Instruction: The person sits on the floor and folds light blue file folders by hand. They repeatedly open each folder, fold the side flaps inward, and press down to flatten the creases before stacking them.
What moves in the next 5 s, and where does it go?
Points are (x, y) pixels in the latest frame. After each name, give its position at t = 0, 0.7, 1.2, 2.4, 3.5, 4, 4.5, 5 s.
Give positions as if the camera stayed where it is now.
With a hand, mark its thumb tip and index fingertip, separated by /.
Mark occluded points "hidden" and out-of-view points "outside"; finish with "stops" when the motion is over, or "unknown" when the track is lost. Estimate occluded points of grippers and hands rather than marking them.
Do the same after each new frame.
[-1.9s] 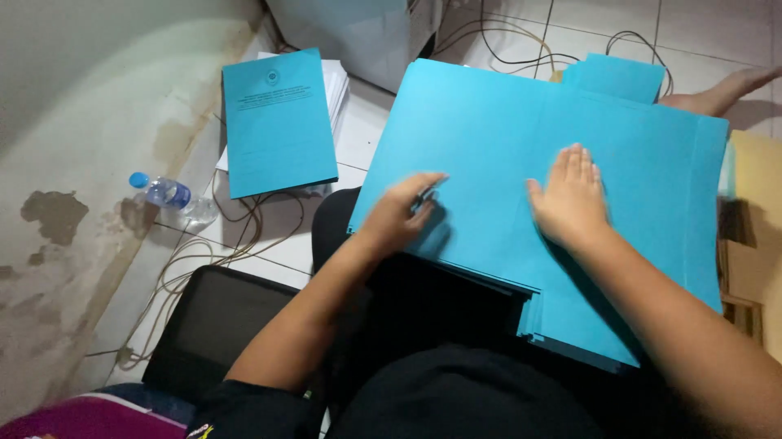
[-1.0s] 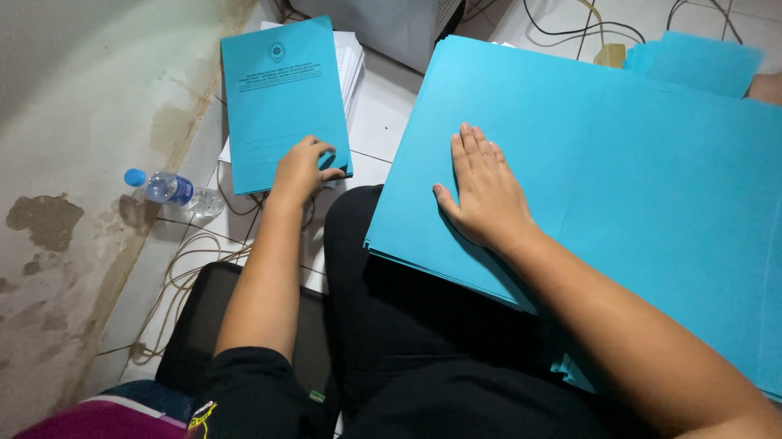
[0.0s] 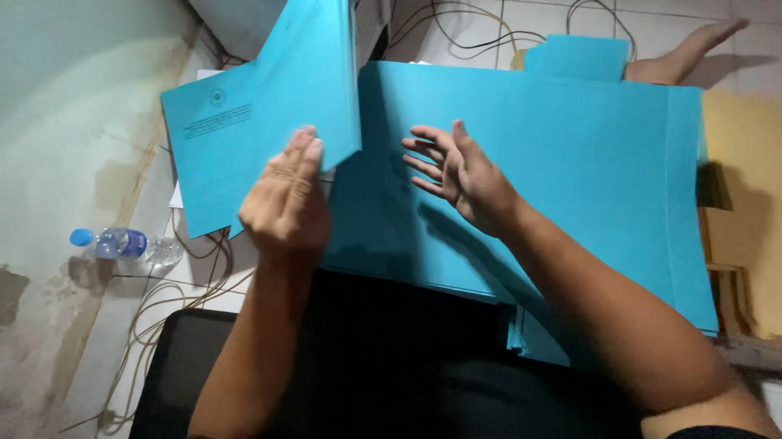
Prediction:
light blue printed file folder: (305, 91) (625, 197) (621, 209) (600, 188) (502, 186) (509, 181) (521, 197) (540, 188)
left hand: (309, 169)/(328, 146) (501, 190)/(502, 151) (507, 206)/(510, 152) (489, 194)/(502, 150) (469, 152)/(474, 115) (466, 150)/(467, 113) (490, 171)/(489, 135) (529, 133)/(521, 99)
right hand: (461, 119)/(413, 128) (686, 233)/(696, 197) (681, 241)/(692, 201) (639, 181)/(595, 164) (476, 205)/(491, 163) (475, 119)/(494, 81) (550, 199)/(568, 159) (552, 200)/(571, 159)

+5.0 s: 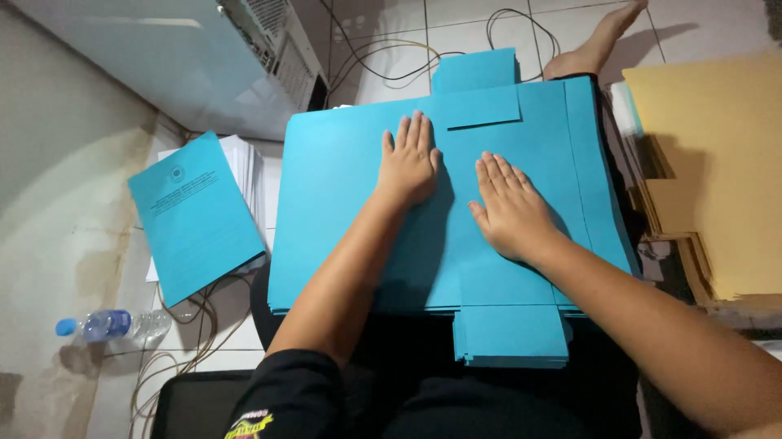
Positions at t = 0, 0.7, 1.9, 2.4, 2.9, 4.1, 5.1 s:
light blue printed file folder: (442, 201) (435, 204) (422, 211) (424, 205) stops
left hand: (438, 150)/(426, 120) (449, 209)/(431, 176) (449, 204)/(436, 175) (451, 200)/(445, 161) (452, 194)/(435, 159) stops
right hand: (471, 206)/(480, 166) (470, 207)/(478, 165) (578, 298)/(547, 251) (527, 203)/(546, 158) (528, 159)/(543, 120) (514, 223)/(521, 159) (485, 278)/(504, 238)

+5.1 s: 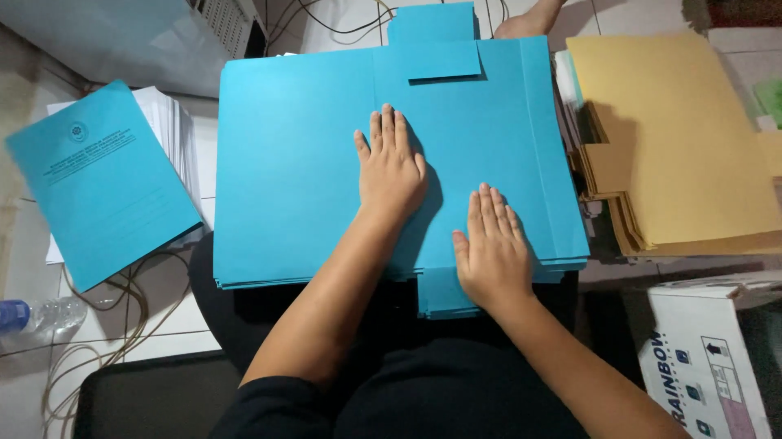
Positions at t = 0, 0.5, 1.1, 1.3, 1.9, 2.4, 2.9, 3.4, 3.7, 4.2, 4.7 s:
left hand: (415, 156)/(399, 116) (411, 160)/(400, 116) (410, 159)/(401, 119) (410, 158)/(400, 118) (411, 156)/(395, 120) (438, 200)/(422, 161) (410, 73)/(388, 40) (416, 185)/(404, 145) (399, 186)/(389, 146) (390, 196)/(379, 150) (202, 213)/(181, 198)
right hand: (456, 235)/(473, 195) (419, 240)/(441, 196) (416, 113)/(440, 80) (403, 95)/(418, 53) (452, 71)/(481, 40) (476, 123)/(512, 91) (483, 119)/(518, 84) (477, 122)/(513, 88) (460, 184)/(494, 141) (414, 198)/(435, 151) (282, 192)/(279, 147)

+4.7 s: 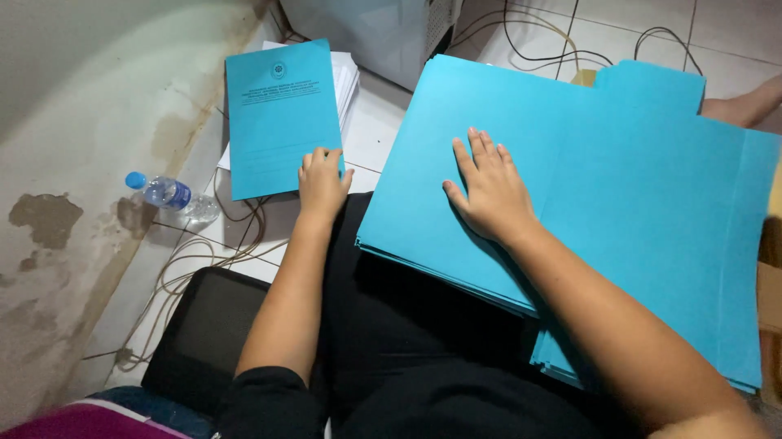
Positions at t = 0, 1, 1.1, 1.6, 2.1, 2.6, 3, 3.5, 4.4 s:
light blue printed file folder: (283, 119) (283, 122) (283, 124) (376, 97) (644, 226) (648, 225) (644, 226) (639, 225) (647, 198)
left hand: (350, 173)/(340, 155) (318, 203)/(321, 178) (312, 217)/(315, 167) (404, 164)/(422, 129) (562, 210)/(569, 187) (555, 231)/(564, 170) (547, 235)/(556, 175) (542, 234)/(557, 172) (528, 197)/(556, 175)
right hand: (444, 184)/(457, 144) (444, 180)/(459, 142) (445, 180)/(458, 142) (558, 126)/(502, 132) (725, 300)/(764, 255) (731, 306)/(762, 260) (724, 308)/(763, 261) (722, 308)/(762, 260) (622, 214)/(609, 185)

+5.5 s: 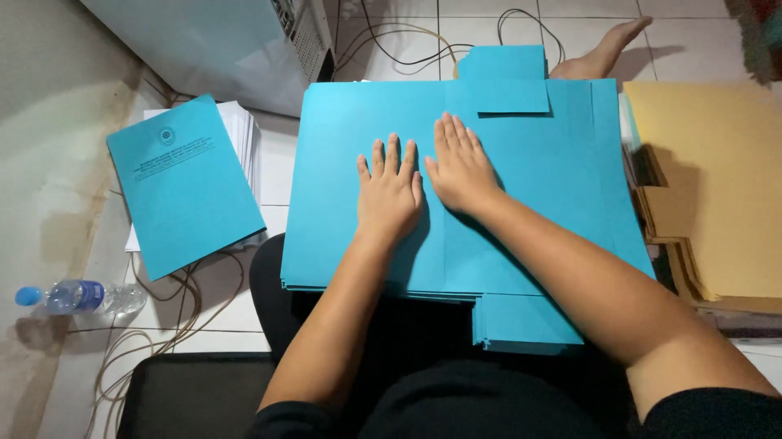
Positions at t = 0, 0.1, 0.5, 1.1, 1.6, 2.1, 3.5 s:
left hand: (416, 175)/(411, 143) (415, 175)/(411, 143) (409, 175)/(406, 141) (401, 175)/(398, 143) (458, 144)/(421, 127) (475, 165)/(467, 140) (472, 171)/(467, 137)
right hand: (427, 162)/(439, 125) (420, 134)/(436, 98) (424, 193)/(437, 153) (418, 150)/(434, 113) (431, 252)/(426, 227) (585, 278)/(572, 240) (611, 299)/(611, 241)

